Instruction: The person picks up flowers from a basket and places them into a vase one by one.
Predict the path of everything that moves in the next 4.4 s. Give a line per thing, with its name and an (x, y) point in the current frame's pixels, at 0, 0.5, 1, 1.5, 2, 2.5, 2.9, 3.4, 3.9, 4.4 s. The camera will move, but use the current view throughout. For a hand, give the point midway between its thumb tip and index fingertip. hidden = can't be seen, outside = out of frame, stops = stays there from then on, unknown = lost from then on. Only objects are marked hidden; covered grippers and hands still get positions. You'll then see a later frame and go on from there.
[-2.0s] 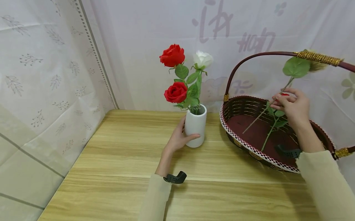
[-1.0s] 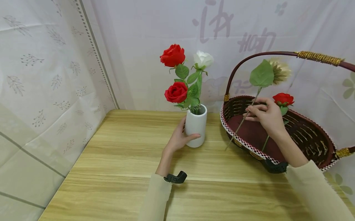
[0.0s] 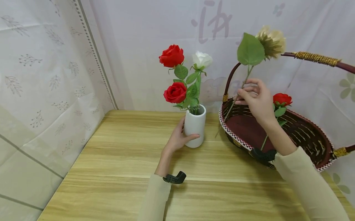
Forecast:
pale yellow flower with a large leaf: (250, 68) (259, 53) (260, 49) (247, 55) (233, 67) (225, 73) (220, 76) (215, 78) (212, 79) (211, 78)
right hand: (237, 86) (243, 70) (243, 63) (231, 69) (220, 78) (213, 85) (209, 90) (204, 93) (202, 94) (201, 94)

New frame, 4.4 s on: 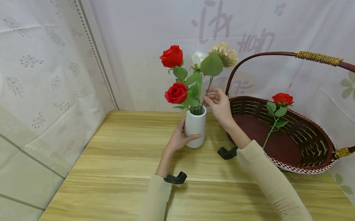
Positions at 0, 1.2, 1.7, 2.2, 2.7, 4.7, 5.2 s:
right hand: (202, 94) (209, 100) (221, 102) (236, 100) (253, 100) unknown

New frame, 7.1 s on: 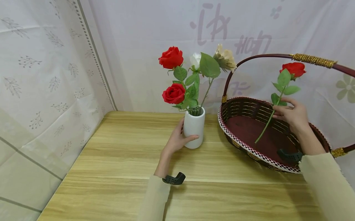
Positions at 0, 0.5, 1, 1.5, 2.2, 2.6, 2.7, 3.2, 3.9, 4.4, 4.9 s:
red rose with leafy stem: (279, 99) (274, 95) (265, 97) (256, 99) (242, 95) (241, 86) (243, 81) (244, 72) (238, 73) (229, 82) (224, 86)
right hand: (272, 102) (268, 99) (261, 99) (249, 104) (235, 99) (236, 86) (237, 82) (239, 73) (228, 79) (218, 87) (213, 92)

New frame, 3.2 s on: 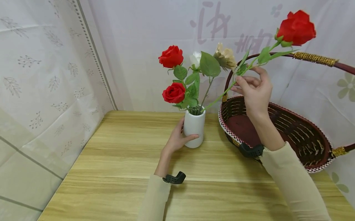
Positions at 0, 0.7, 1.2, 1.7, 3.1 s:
red rose with leafy stem: (245, 71) (239, 72) (229, 81) (224, 85) hidden
right hand: (239, 72) (229, 78) (218, 86) (213, 91) unknown

